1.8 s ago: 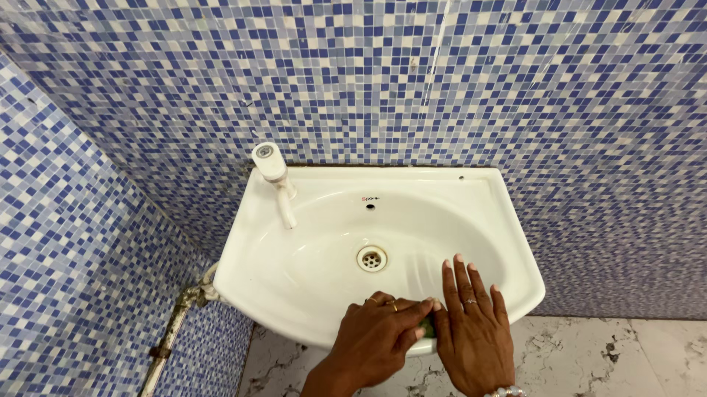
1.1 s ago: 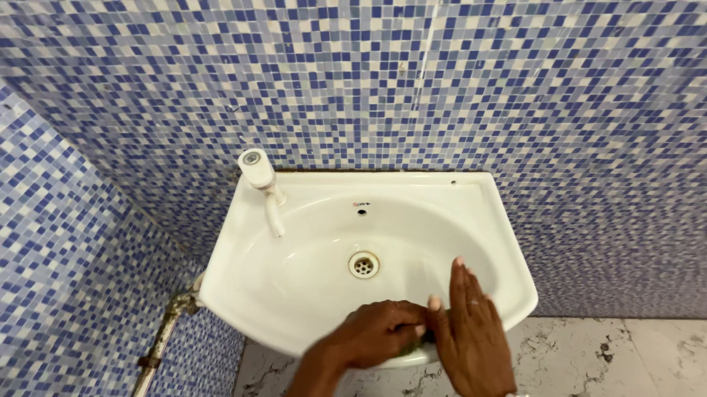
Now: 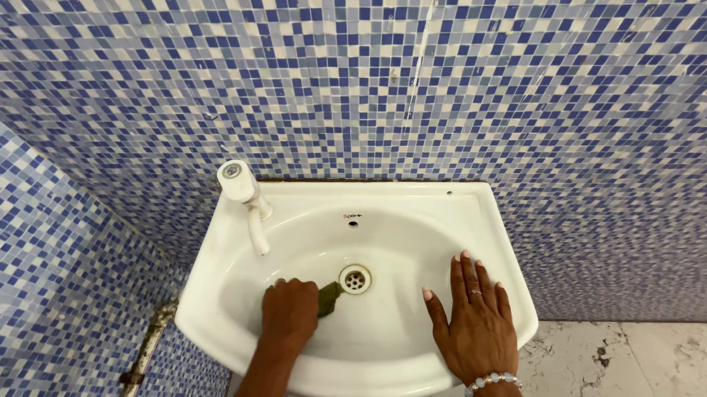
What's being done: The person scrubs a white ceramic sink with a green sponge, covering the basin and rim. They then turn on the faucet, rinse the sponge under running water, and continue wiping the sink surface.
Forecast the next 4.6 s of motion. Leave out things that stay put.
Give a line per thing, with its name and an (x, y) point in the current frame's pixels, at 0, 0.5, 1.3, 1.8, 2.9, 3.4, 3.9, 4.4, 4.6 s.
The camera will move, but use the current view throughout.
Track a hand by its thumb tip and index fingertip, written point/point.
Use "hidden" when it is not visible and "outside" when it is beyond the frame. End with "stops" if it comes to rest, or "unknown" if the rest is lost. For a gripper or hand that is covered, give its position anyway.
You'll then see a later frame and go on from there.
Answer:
green scrub sponge: (324, 300) (382, 318) (314, 294) (390, 319) (307, 307) (438, 275) (348, 240) (373, 239) (320, 244)
left hand: (309, 308)/(309, 308) (363, 331)/(359, 321) (310, 307)/(309, 300) (374, 332)/(370, 321) (315, 317)/(320, 287) (439, 276)/(434, 259) (368, 240)/(334, 227) (357, 217)/(364, 219) (324, 256)/(304, 235)

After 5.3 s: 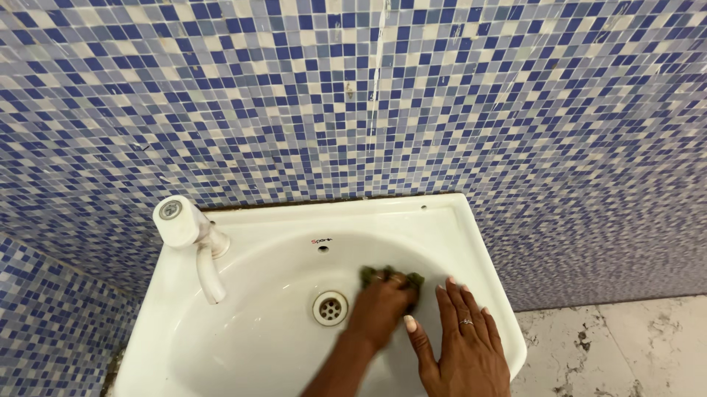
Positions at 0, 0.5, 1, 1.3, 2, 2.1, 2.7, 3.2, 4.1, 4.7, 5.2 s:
green scrub sponge: (392, 281) (290, 356) (411, 288) (430, 305) (321, 264) (355, 260) (343, 269) (336, 364) (396, 372) (365, 369) (281, 349)
left hand: (401, 307)/(411, 300) (292, 365)/(300, 341) (421, 318)/(418, 290) (439, 298)/(445, 291) (333, 268)/(296, 260) (369, 269)/(336, 247) (332, 262)/(328, 241) (343, 347)/(339, 333) (400, 392)/(389, 368) (365, 380)/(356, 368) (287, 359)/(281, 361)
right hand: (416, 320)/(447, 286) (418, 319)/(446, 288) (422, 316)/(447, 285) (435, 311)/(451, 281) (422, 314)/(452, 281) (422, 313)/(451, 283) (425, 312)/(452, 284) (418, 312)/(449, 285) (421, 311)/(447, 286) (415, 318)/(440, 286) (419, 326)/(434, 292)

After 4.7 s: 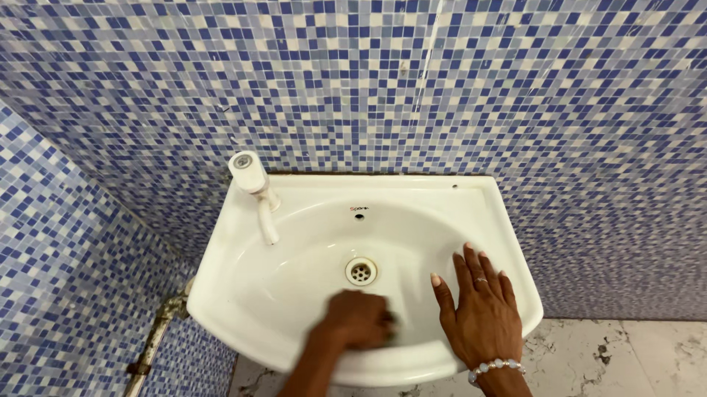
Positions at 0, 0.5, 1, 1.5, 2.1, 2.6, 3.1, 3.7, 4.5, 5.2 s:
green scrub sponge: (387, 324) (314, 299) (348, 312) (420, 324) (424, 324) (389, 331) (289, 280) (272, 279) (444, 283) (393, 331)
left hand: (386, 332)/(378, 323) (319, 307)/(312, 310) (340, 329)/(333, 313) (415, 334)/(408, 328) (425, 336)/(426, 329) (381, 332)/(376, 326) (326, 311)/(324, 292) (319, 292)/(319, 282) (438, 310)/(432, 311) (403, 337)/(392, 339)
right hand: (437, 278)/(461, 256) (439, 287)/(455, 262) (443, 287)/(455, 263) (446, 284)/(457, 264) (443, 286)/(456, 264) (445, 289)/(455, 264) (445, 290)/(455, 268) (445, 291)/(457, 269) (451, 283)/(459, 267) (449, 281)/(458, 270)

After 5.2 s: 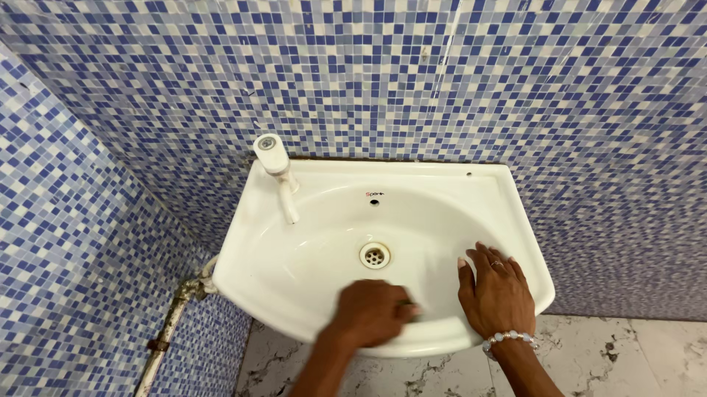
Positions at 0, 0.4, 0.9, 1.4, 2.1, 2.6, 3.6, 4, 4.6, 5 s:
green scrub sponge: (408, 309) (319, 308) (412, 324) (291, 297) (301, 298) (360, 315) (306, 299) (405, 329) (444, 321) (496, 273)
left hand: (417, 314)/(407, 317) (317, 327)/(330, 303) (391, 347)/(410, 340) (291, 321)/(308, 304) (302, 322)/(313, 308) (360, 338)/(369, 319) (305, 315)/(316, 302) (397, 347)/(414, 333) (438, 342)/(453, 323) (519, 308)/(528, 295)
right hand: (464, 263)/(472, 253) (464, 265)/(470, 257) (462, 263)/(469, 257) (459, 262)/(472, 250) (458, 262)/(468, 253) (462, 262)/(473, 252) (464, 257)/(472, 256) (462, 260)/(474, 252) (463, 256)/(472, 245) (538, 249)/(543, 232)

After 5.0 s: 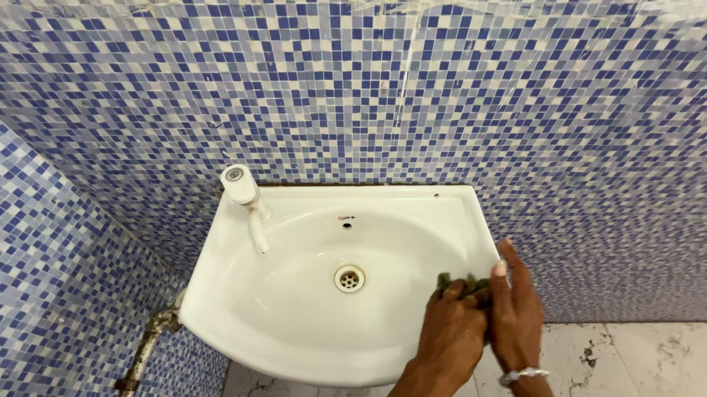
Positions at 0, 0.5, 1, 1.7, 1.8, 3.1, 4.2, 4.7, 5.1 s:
green scrub sponge: (462, 288) (443, 213) (347, 196) (316, 193) (299, 194) (292, 196) (382, 193) (298, 197) (381, 197)
left hand: (484, 323)/(492, 309) (447, 242)/(469, 230) (367, 222)/(365, 192) (319, 210)/(332, 187) (313, 210)/(318, 195) (303, 216)/(302, 204) (395, 204)/(395, 188) (313, 207)/(311, 205) (386, 213)/(387, 211)
right hand: (497, 264)/(504, 246) (468, 216)/(476, 201) (412, 234)/(433, 210) (399, 261)/(430, 210) (398, 264)/(430, 211) (402, 274)/(430, 211) stops

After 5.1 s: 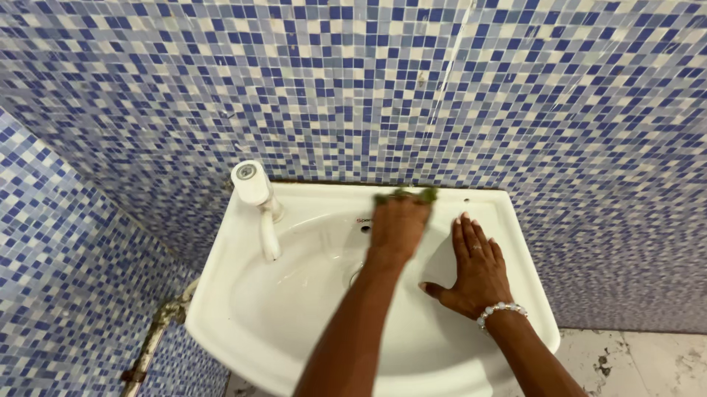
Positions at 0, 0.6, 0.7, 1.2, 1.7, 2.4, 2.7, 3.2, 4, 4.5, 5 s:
green scrub sponge: (405, 198) (424, 200) (430, 202) (377, 196) (397, 193) (501, 235) (478, 204) (483, 203) (498, 232) (357, 200) (412, 209)
left hand: (411, 216)/(412, 213) (435, 220)/(436, 216) (431, 217)/(430, 221) (389, 206)/(386, 208) (407, 208)/(406, 194) (494, 261)/(499, 259) (490, 231)/(499, 215) (494, 235)/(501, 205) (499, 258)/(507, 248) (351, 219)/(368, 193) (432, 233)/(445, 221)
right hand: (423, 287)/(456, 216) (420, 288)/(457, 221) (422, 288)/(460, 221) (417, 287)/(460, 219) (417, 287)/(460, 218) (522, 270)/(552, 230) (494, 263)/(535, 232) (501, 251)/(542, 232) (496, 247)/(539, 230) (472, 254)/(527, 229) (459, 274)/(507, 235)

